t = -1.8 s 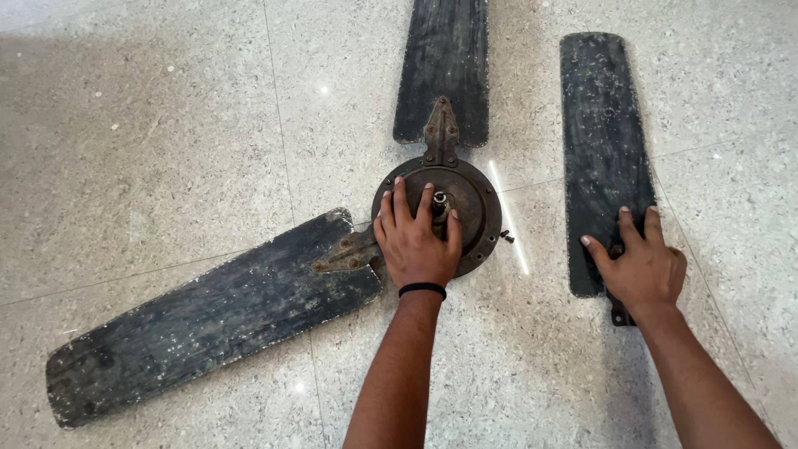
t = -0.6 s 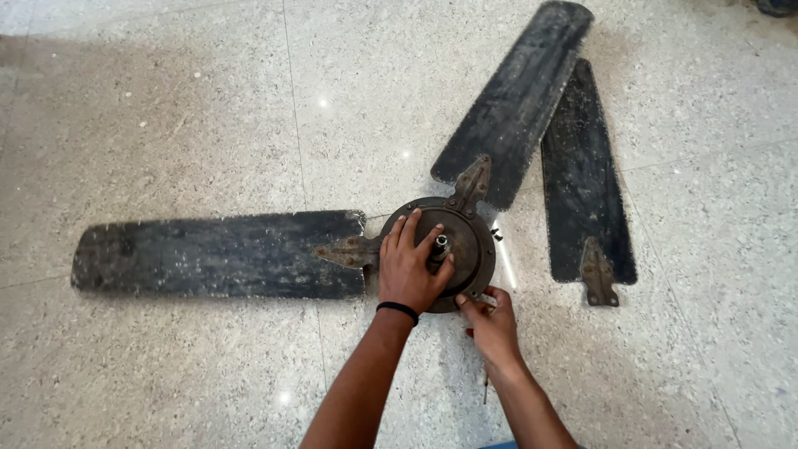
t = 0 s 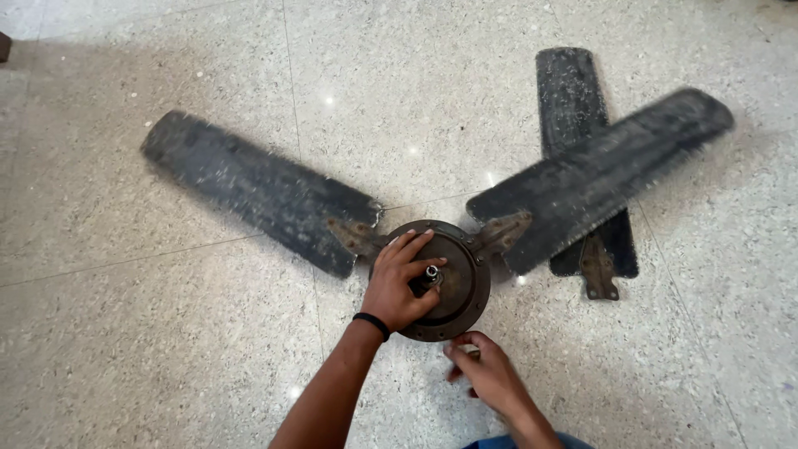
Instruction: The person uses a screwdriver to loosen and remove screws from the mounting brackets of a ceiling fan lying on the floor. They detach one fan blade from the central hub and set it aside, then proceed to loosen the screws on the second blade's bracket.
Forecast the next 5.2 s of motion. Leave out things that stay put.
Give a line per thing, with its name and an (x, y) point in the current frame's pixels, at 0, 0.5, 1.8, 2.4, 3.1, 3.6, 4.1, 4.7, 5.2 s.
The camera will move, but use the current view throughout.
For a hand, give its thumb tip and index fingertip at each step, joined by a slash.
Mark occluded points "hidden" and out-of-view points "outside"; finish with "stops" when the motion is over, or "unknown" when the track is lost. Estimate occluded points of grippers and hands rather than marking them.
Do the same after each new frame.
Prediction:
yellow-handled screwdriver: (475, 357) (525, 334) (519, 227) (507, 237) (500, 242) (500, 237) (495, 238) (501, 240) (502, 241)
left hand: (433, 291)/(443, 264) (436, 259)/(431, 244) (435, 257)/(432, 228) (436, 257)/(432, 229) (435, 252)/(431, 225) stops
right hand: (448, 350)/(451, 351) (502, 281)/(498, 280) (519, 225)/(532, 204) (512, 230)/(518, 209) (500, 234)/(512, 214) (502, 232)/(513, 214) (493, 231)/(503, 215) (509, 228)/(514, 214) (503, 232)/(510, 220)

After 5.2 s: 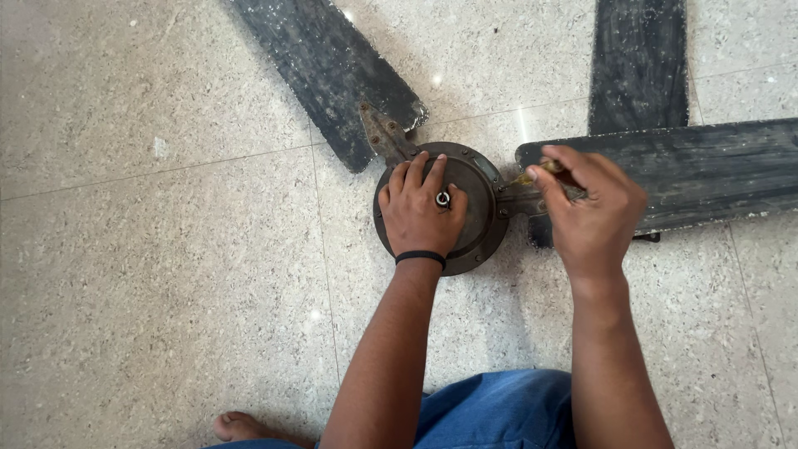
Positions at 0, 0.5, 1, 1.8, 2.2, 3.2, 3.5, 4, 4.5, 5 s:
yellow-handled screwdriver: (530, 176) (542, 196) (540, 195) (538, 196) (551, 212) (529, 196) (542, 192) (565, 186) (562, 179) (556, 172)
right hand: (532, 165)/(543, 150) (546, 192)/(551, 189) (540, 189)/(547, 188) (535, 195)/(542, 191) (554, 216)/(544, 199) (524, 193)/(531, 194) (539, 192)/(526, 185) (558, 200)/(554, 185) (560, 180)/(585, 169) (558, 163)/(585, 125)

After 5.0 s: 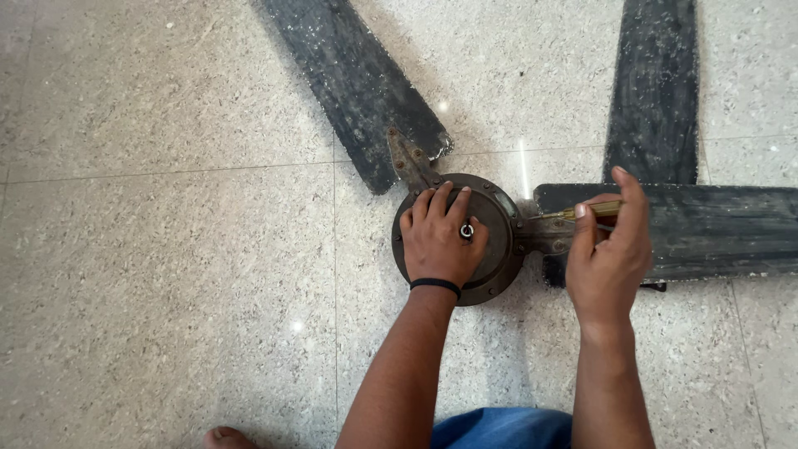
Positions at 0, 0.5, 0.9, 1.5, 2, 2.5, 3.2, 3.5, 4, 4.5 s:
yellow-handled screwdriver: (579, 212) (563, 213) (557, 212) (552, 212) (553, 212) (553, 213) (551, 213) (553, 211) (556, 211) (549, 211)
left hand: (471, 220)/(464, 190) (470, 220)/(463, 189) (469, 218)/(463, 187) (469, 218)/(462, 187) (472, 213)/(458, 183) (471, 215)/(452, 178) stops
right hand: (580, 204)/(610, 172) (561, 206)/(585, 168) (555, 208)/(577, 176) (553, 207)/(572, 188) (553, 207)/(569, 187) (559, 205)/(573, 185) (557, 207)/(571, 190) (558, 205)/(574, 187) (562, 204)/(578, 188) (555, 205)/(570, 189)

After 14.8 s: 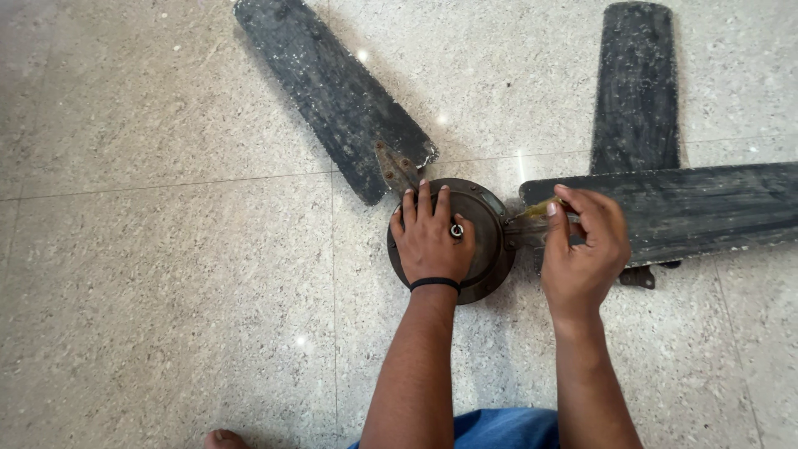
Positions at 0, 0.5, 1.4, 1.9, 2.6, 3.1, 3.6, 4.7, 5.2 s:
yellow-handled screwdriver: (537, 210) (537, 212) (533, 216) (532, 212) (539, 210) (539, 209) (537, 211) (551, 211) (553, 287)
right hand: (553, 206)/(558, 189) (555, 206)/(557, 192) (548, 211)/(554, 191) (544, 209)/(551, 191) (555, 202)/(562, 185) (558, 204)/(562, 186) (555, 204)/(559, 188) (572, 203)/(575, 189) (519, 233)/(526, 226)

